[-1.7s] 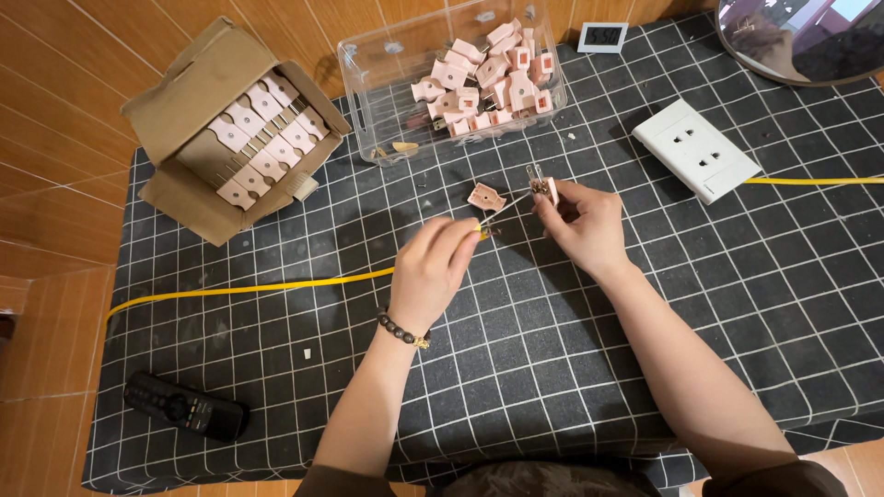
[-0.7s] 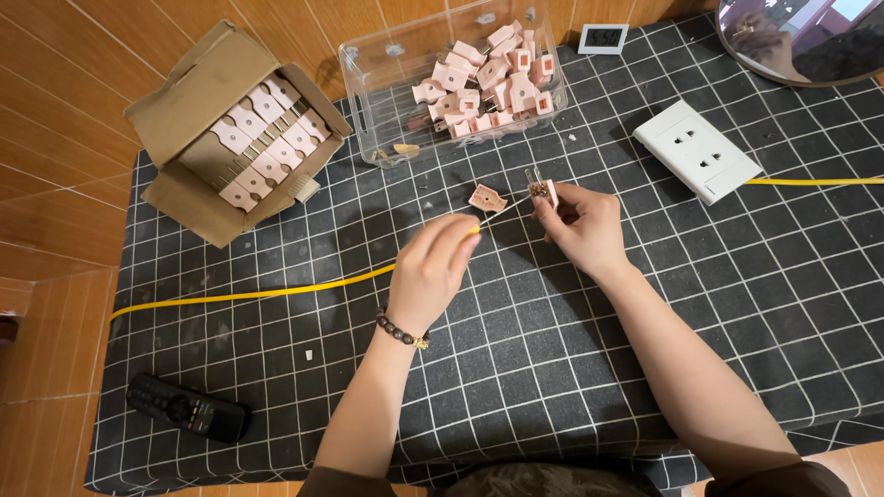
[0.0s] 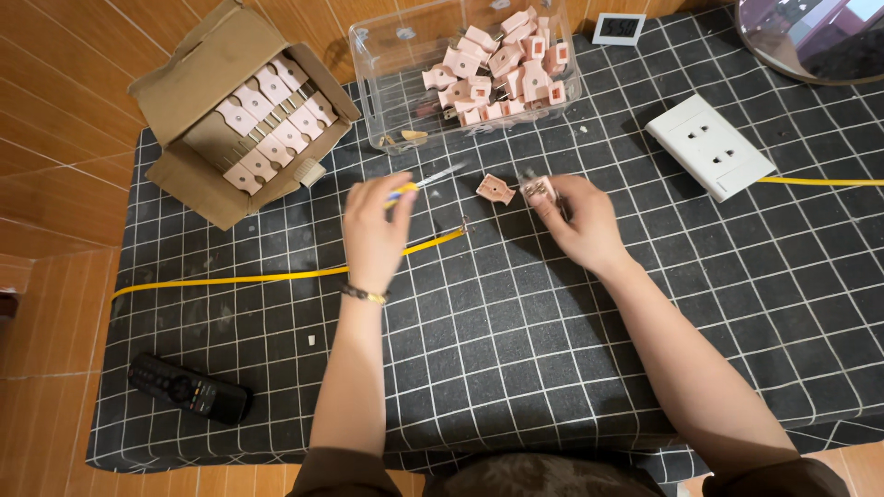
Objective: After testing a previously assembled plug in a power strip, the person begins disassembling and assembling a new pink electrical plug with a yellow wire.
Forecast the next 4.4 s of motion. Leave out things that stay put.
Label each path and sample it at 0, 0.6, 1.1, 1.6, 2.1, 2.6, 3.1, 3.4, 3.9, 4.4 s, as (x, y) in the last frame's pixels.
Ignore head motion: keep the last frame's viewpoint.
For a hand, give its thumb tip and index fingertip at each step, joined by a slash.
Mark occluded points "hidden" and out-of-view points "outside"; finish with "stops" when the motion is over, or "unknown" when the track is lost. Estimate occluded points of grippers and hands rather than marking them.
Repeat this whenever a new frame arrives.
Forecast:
yellow and blue screwdriver: (409, 188) (406, 198) (403, 206) stops
pink plug body with metal prongs: (539, 191) (536, 188) (565, 170) (561, 176) (523, 209) (519, 220) (515, 216) (497, 226) (481, 214) (505, 232)
pink plug cover: (496, 189) (496, 189) (519, 243) (535, 264) (506, 220) (517, 221) (516, 219) (497, 227) (482, 217) (506, 236)
left hand: (413, 191)/(412, 176) (435, 203)/(441, 198) (534, 277)/(544, 256) (541, 278)/(541, 247) (512, 244)/(499, 221) (517, 241)/(513, 214) (510, 237)/(497, 207) (490, 223)/(481, 223) (471, 212)/(468, 212) (502, 229)/(495, 223)
right hand: (530, 197)/(532, 193) (532, 193)/(530, 198) (563, 165)/(550, 167) (582, 160)/(548, 172) (535, 194)/(512, 207) (530, 202)/(499, 207) (506, 235)/(495, 206) (517, 227)/(518, 196) (562, 201)/(560, 192) (520, 218)/(513, 219)

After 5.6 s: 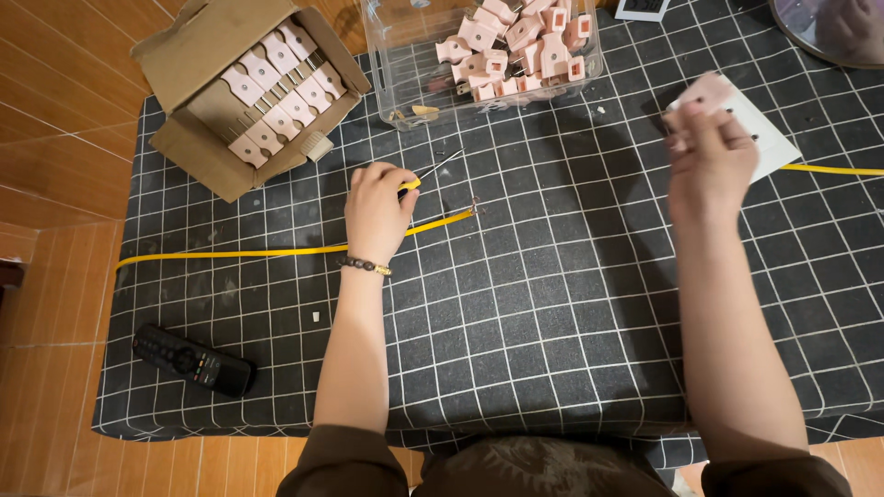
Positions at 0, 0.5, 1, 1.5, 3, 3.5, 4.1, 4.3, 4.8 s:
yellow and blue screwdriver: (412, 184) (412, 184) (412, 184) (412, 184) (492, 208) (494, 203) (502, 203) (506, 201) (496, 201)
pink plug body with metal prongs: (700, 104) (567, 153) (519, 193) (510, 198) (569, 158) stops
pink plug cover: (700, 102) (567, 154) (519, 194) (509, 201) (566, 162) (561, 163) (564, 163) (567, 156) (571, 157)
left hand: (413, 188)/(415, 177) (451, 146)/(449, 142) (479, 182)/(483, 177) (506, 206)/(502, 198) (496, 216)/(494, 200) (488, 201)/(493, 208) (504, 208)/(505, 195) (514, 212)/(510, 192) (496, 206)/(499, 198)
right hand: (683, 101)/(694, 120) (555, 158)/(565, 153) (510, 203)/(513, 188) (504, 220)/(509, 196) (556, 172)/(565, 158) (549, 176)/(572, 161) (555, 176)/(578, 165) (556, 168)/(574, 160) (562, 167)/(566, 158)

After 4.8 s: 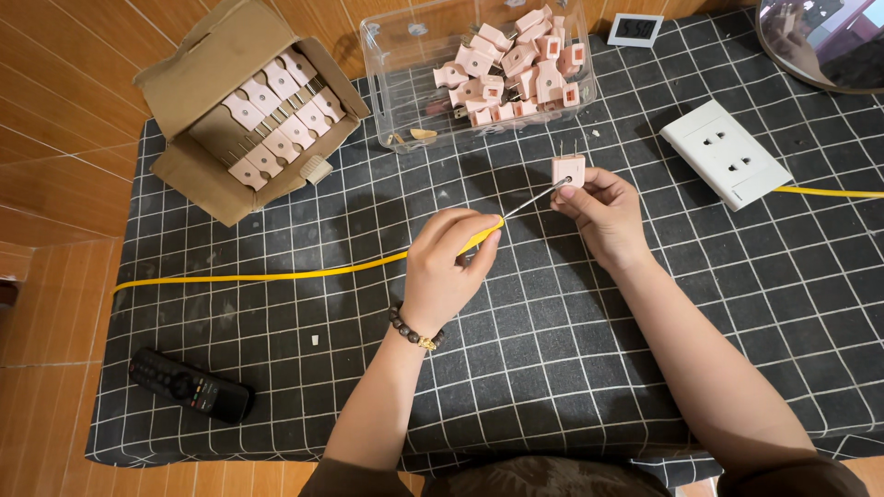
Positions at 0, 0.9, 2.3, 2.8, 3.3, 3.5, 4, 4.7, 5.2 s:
pink plug body with metal prongs: (569, 174) (568, 175) (571, 179) (577, 174) (574, 178) (574, 179) (572, 179) (577, 178) (587, 178)
left hand: (495, 229)/(498, 221) (505, 230)/(499, 226) (502, 226)/(512, 202) (503, 228)/(507, 198) (497, 225)/(494, 192) (501, 226)/(501, 199) (496, 225)/(505, 203) (497, 228)/(508, 207) (501, 231)/(510, 212)
right hand: (559, 187)/(563, 178) (551, 193)/(571, 180) (552, 193)/(575, 181) (557, 189)/(579, 178) (557, 193)/(580, 179) (559, 193)/(581, 179) (558, 194)/(582, 180) (562, 193)/(583, 180) (568, 190)/(594, 176)

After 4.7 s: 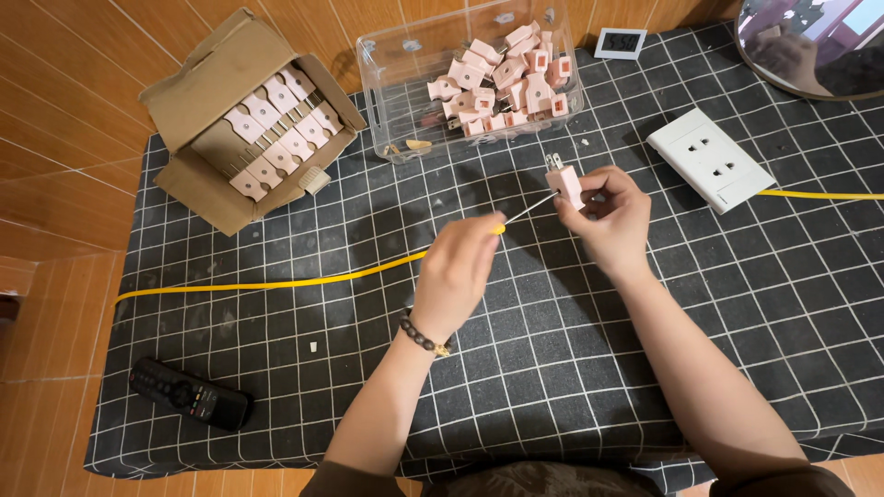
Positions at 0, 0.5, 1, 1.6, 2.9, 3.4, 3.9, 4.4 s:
yellow and blue screwdriver: (497, 229) (496, 233) (504, 240) (514, 245) (520, 266) stops
pink plug body with metal prongs: (568, 186) (576, 186) (580, 188) (601, 163) (222, 153) (221, 145) (220, 139) (226, 138)
pink plug cover: (561, 191) (569, 189) (573, 192) (595, 165) (221, 151) (220, 144) (220, 137) (226, 137)
left hand: (491, 236)/(500, 215) (494, 238)/(503, 220) (497, 241)/(521, 236) (516, 248)/(517, 240) (224, 142)/(206, 127) (232, 143)/(225, 136) (249, 166)/(220, 134) (306, 135)/(302, 126)
right hand: (554, 201)/(575, 188) (559, 198)/(584, 184) (563, 197)/(589, 183) (589, 178)/(610, 162) (522, 235)/(515, 223) (523, 239)/(516, 230) stops

